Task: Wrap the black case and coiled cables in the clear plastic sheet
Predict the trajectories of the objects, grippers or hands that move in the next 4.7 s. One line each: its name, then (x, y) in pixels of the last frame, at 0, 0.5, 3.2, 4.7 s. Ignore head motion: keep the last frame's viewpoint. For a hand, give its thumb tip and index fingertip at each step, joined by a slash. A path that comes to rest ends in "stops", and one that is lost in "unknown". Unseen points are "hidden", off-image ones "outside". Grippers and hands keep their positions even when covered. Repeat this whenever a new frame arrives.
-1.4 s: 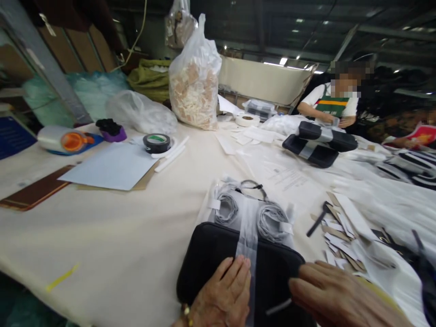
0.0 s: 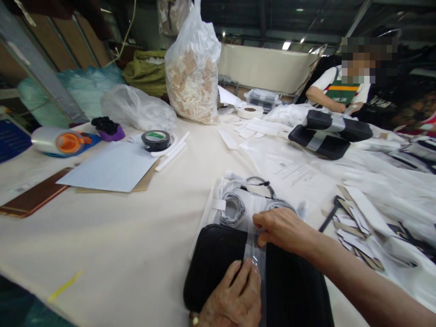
left hand: (261, 301)/(262, 280) (262, 305)/(261, 279) (264, 304)/(260, 273) (266, 309)/(264, 279)
right hand: (260, 235)/(262, 228) (276, 280)/(252, 259) (331, 306)/outside (255, 243)/(254, 229)

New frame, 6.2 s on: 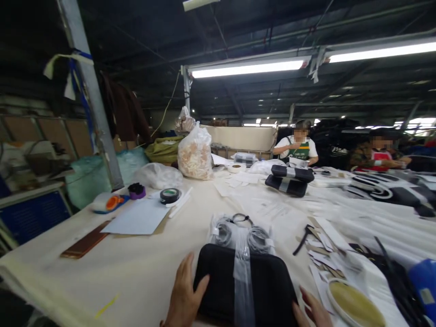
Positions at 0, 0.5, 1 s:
black case bundled with coiled cables and wrap: (243, 272) (236, 275) (229, 270)
left hand: (206, 276)/(196, 257) (210, 254)/(209, 249) (220, 300)/(219, 263)

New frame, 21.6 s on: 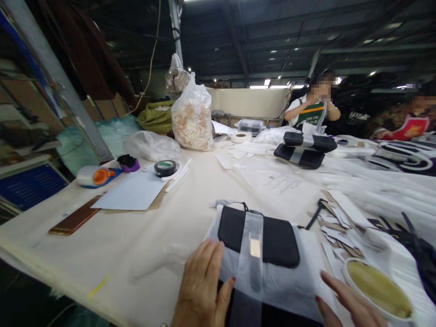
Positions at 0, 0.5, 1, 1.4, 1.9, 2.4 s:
left hand: (224, 279)/(221, 250) (274, 290)/(246, 249) (261, 278)/(247, 251) (254, 276)/(248, 250) (260, 284)/(249, 256) (259, 285)/(250, 256)

